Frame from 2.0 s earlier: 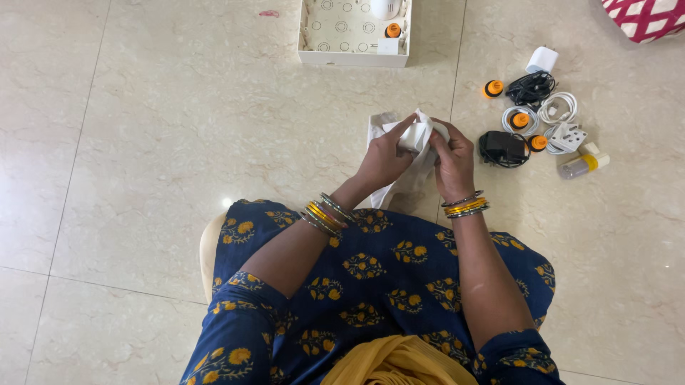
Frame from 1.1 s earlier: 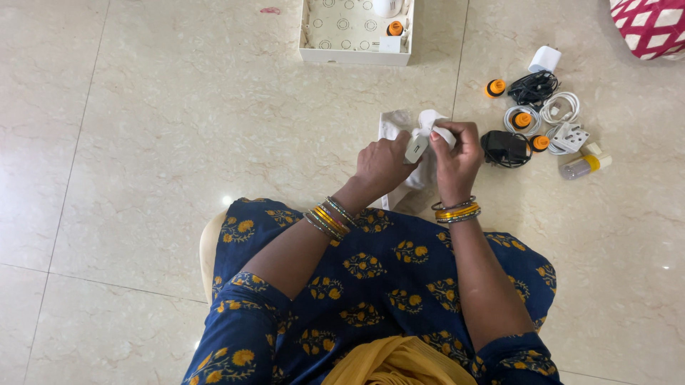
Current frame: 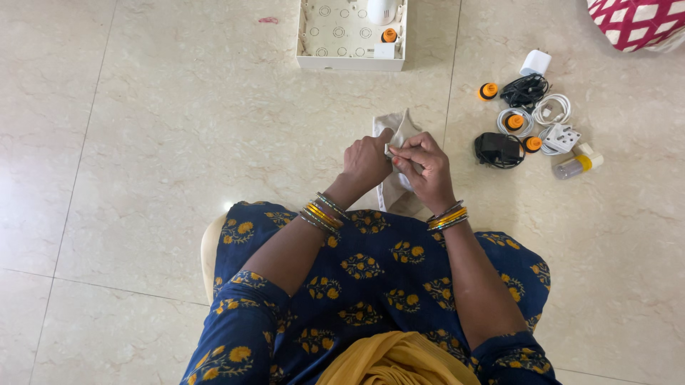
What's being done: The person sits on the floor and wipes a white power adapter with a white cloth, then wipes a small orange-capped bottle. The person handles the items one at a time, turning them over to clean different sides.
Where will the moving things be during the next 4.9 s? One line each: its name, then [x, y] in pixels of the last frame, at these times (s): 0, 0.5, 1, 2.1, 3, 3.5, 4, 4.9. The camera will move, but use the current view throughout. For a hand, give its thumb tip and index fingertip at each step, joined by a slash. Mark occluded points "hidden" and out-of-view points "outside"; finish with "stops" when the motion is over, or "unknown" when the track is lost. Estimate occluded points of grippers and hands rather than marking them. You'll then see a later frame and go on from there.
white USB power adapter: [391, 151] [392, 153] [395, 152] [396, 154] [400, 148] [403, 151] [405, 150] [398, 156]
left hand: [394, 159]/[388, 139] [395, 162]/[392, 140] [399, 161]/[393, 141] [398, 158]/[397, 132] [396, 162]/[397, 135] [398, 164]/[398, 139] [409, 155]/[410, 137] [404, 159]/[418, 123]
right hand: [395, 161]/[393, 151] [394, 160]/[398, 155] [398, 153]/[400, 146] [399, 156]/[400, 149] [408, 149]/[407, 144] [415, 145]/[415, 138] [428, 143]/[427, 137] [421, 148]/[416, 137]

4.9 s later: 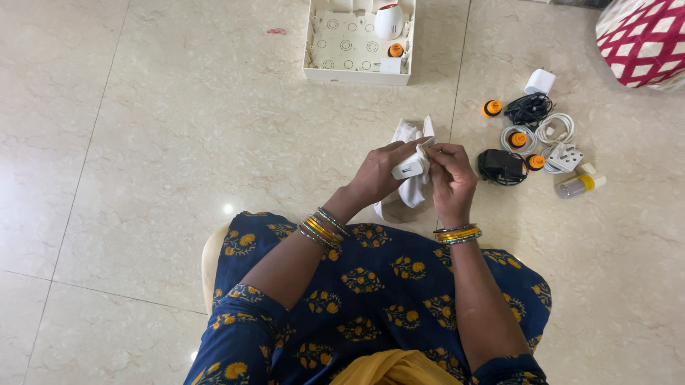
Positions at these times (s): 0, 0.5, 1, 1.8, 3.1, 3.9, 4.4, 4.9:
white USB power adapter: [408, 167] [410, 170] [407, 161] [419, 154] [428, 154] [414, 138] [410, 141] [411, 148]
white cloth: [412, 182] [411, 184] [408, 180] [415, 193] [416, 189] [408, 183] [432, 170] [418, 180]
left hand: [414, 170]/[430, 136] [411, 173]/[412, 156] [408, 166]/[408, 135] [427, 173]/[422, 152] [425, 157]/[430, 147] [422, 155]/[408, 137] [418, 146]/[415, 134] [418, 153]/[413, 139]
right hand: [432, 160]/[427, 149] [434, 160]/[424, 149] [422, 166]/[422, 151] [442, 147]/[437, 163] [452, 144]/[449, 117] [433, 155]/[425, 142] [467, 147]/[461, 139] [433, 154]/[435, 144]

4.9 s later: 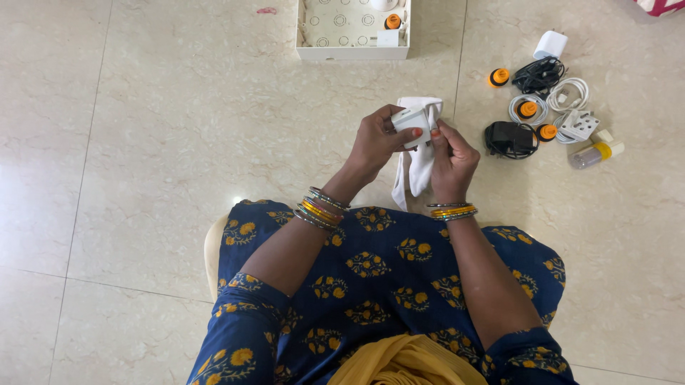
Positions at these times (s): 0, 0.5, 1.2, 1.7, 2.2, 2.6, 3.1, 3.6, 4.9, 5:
white USB power adapter: [411, 125] [392, 115] [412, 128] [409, 133] [407, 128] [410, 129] [405, 131] [423, 135] [404, 132] [409, 137]
white cloth: [420, 158] [428, 153] [411, 171] [415, 166] [409, 165] [408, 165] [407, 164] [427, 159] [418, 159] [419, 160]
left hand: [418, 130]/[413, 116] [387, 104]/[392, 105] [401, 123]/[415, 125] [417, 144]/[418, 120] [414, 141]/[410, 117] [417, 142]/[411, 125] [417, 144]/[413, 120] [423, 150]/[423, 126] [408, 151]/[408, 136] [407, 153]/[410, 137]
right hand: [435, 130]/[436, 119] [452, 127]/[451, 120] [421, 140]/[416, 127] [431, 132]/[432, 124] [420, 144]/[425, 117] [426, 136]/[430, 126] [424, 139]/[423, 128] [462, 130]/[458, 123] [424, 139]/[424, 137] [425, 139]/[426, 134]

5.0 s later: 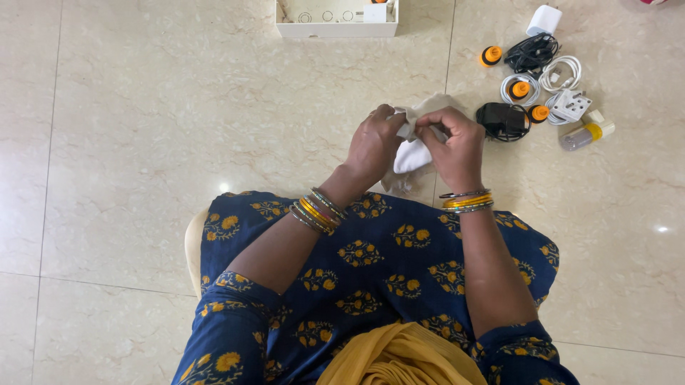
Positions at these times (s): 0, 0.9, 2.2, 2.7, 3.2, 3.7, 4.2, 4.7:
white USB power adapter: [402, 124] [403, 140] [408, 116] [409, 118] [406, 118] [396, 124] [403, 126] [398, 119]
white cloth: [413, 149] [418, 158] [410, 154] [398, 160] [400, 160] [397, 160] [418, 152] [412, 146]
left hand: [400, 140]/[404, 124] [406, 158]/[407, 143] [416, 130]/[411, 106] [404, 130]/[413, 105] [408, 133]/[407, 105] [406, 137]/[407, 112] [407, 140]/[408, 116] [403, 133]/[396, 109]
right hand: [420, 127]/[421, 121] [416, 148]/[417, 142] [433, 119]/[440, 117] [413, 130]/[414, 122] [426, 129]/[426, 127] [416, 128]/[420, 120] [453, 111]/[456, 110] [446, 123]/[445, 114]

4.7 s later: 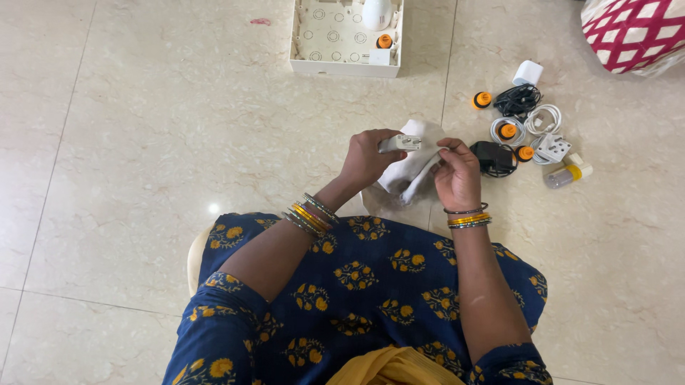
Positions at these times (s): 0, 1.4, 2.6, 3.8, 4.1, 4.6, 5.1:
white cloth: [412, 169] [436, 168] [413, 179] [409, 179] [416, 178] [410, 182] [409, 183]
left hand: [405, 156]/[399, 134] [414, 148]/[415, 146] [405, 141]/[412, 129] [405, 156]/[417, 128] [412, 158]/[418, 130] [406, 158]/[418, 130] [406, 160]/[418, 132]
right hand: [444, 150]/[443, 142] [488, 137]/[483, 131] [426, 150]/[436, 140] [420, 160]/[418, 147] [438, 154]/[440, 147] [429, 154]/[433, 145] [426, 152]/[431, 145]

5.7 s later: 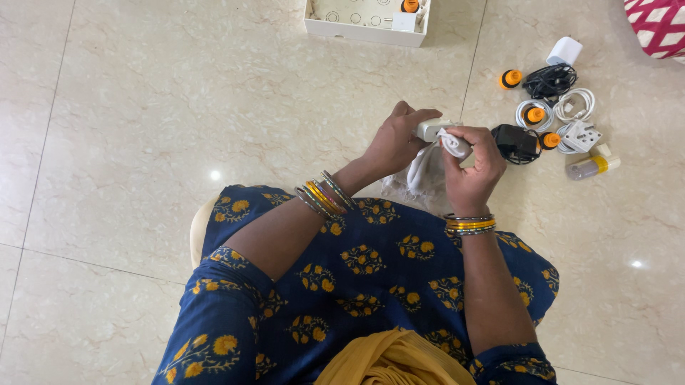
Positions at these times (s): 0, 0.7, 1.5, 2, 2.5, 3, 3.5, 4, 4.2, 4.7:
white cloth: [426, 167] [425, 168] [424, 168] [425, 169] [433, 166] [431, 167] [438, 170] [442, 162] [447, 163] [434, 168]
right hand: [443, 138]/[453, 132] [441, 140]/[448, 132] [441, 143]/[444, 135] [442, 140]/[446, 133] [456, 132]/[463, 127] [444, 128]/[445, 109] [467, 124]/[475, 108] [469, 128]/[481, 123] [482, 121]/[489, 130] [440, 136]/[450, 120]

